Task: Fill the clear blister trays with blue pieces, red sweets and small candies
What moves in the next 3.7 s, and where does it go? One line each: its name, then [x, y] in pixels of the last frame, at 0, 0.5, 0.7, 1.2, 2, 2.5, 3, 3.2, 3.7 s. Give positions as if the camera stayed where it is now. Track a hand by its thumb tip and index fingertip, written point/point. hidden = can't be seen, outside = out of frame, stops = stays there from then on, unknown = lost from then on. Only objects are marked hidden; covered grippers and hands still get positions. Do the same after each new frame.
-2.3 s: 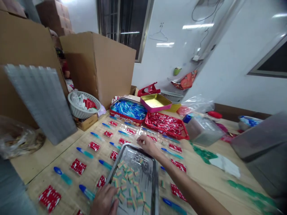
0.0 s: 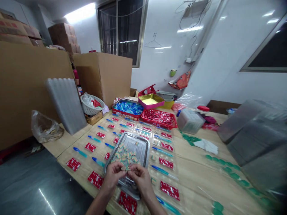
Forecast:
small stack of beige and green candies: [126, 169] [126, 174] [126, 176] [126, 175] [125, 176] stops
left hand: [126, 172]/[124, 170] [120, 174]/[124, 176] [120, 178]/[126, 178] [121, 179]/[126, 173] [120, 182]/[128, 173] [120, 183]/[128, 172] [120, 183]/[128, 172] [120, 183]/[128, 172] [119, 183]/[125, 168]
right hand: [127, 172]/[130, 171] [131, 180]/[126, 171] [132, 182]/[124, 173] [129, 181]/[126, 177] [130, 183]/[125, 174] [130, 182]/[126, 178] [131, 183]/[128, 179] stops

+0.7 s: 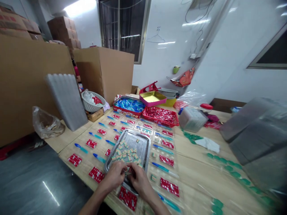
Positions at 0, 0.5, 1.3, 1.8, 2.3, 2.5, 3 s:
left hand: [121, 174]/[126, 174] [121, 175]/[127, 170] [121, 178]/[129, 169] [121, 178]/[129, 169] [121, 178]/[129, 169] [121, 178]/[129, 168] [120, 178]/[126, 164]
right hand: [132, 178]/[125, 169] [130, 177]/[127, 173] [131, 179]/[126, 170] [131, 178]/[127, 174] stops

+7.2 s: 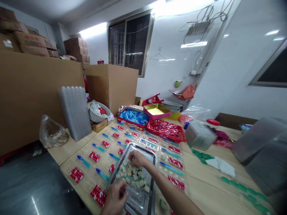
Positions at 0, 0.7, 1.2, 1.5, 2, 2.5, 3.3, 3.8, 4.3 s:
left hand: [127, 194]/[128, 190] [124, 182]/[126, 171] [126, 199]/[133, 192] [126, 197]/[131, 196] [126, 199]/[130, 195] [121, 195]/[127, 191] [125, 194]/[130, 191] [124, 200]/[131, 193] [126, 201]/[132, 198]
right hand: [133, 164]/[130, 161] [133, 173]/[130, 172] [136, 199]/[133, 197] [140, 197]/[138, 195] [132, 196]/[130, 193] [136, 202]/[131, 198] [137, 205]/[132, 198] [139, 205]/[134, 200] [140, 205]/[137, 202]

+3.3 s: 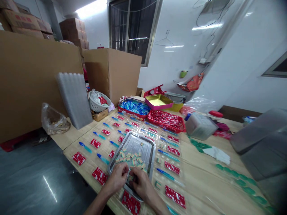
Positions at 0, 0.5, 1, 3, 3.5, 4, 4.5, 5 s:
right hand: [135, 184]/[130, 179] [136, 185]/[132, 180] [137, 184]/[135, 182] [126, 126]/[125, 125] [125, 127]/[123, 126] [125, 127]/[124, 126] [131, 158]/[130, 156] [130, 160]/[127, 157]

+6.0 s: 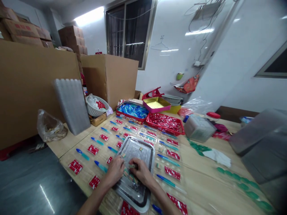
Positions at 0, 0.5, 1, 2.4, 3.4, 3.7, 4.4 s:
small stack of beige and green candies: hidden [129, 181] [129, 188] [126, 184] stops
right hand: [133, 170]/[130, 166] [131, 186]/[125, 181] [135, 193]/[130, 186] [132, 181]/[132, 181] [133, 191]/[128, 186] stops

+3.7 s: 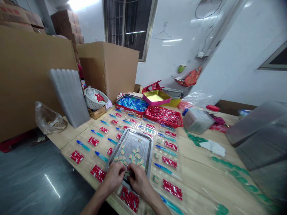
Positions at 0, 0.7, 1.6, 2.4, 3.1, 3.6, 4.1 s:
left hand: [122, 173]/[125, 174] [122, 177]/[128, 171] [125, 175]/[127, 173] [122, 172]/[123, 167] unknown
right hand: [133, 179]/[128, 173] [133, 179]/[127, 173] [130, 172]/[127, 173] [119, 133]/[119, 133] [114, 134]/[113, 134] [119, 134]/[116, 134] [123, 152]/[123, 148]

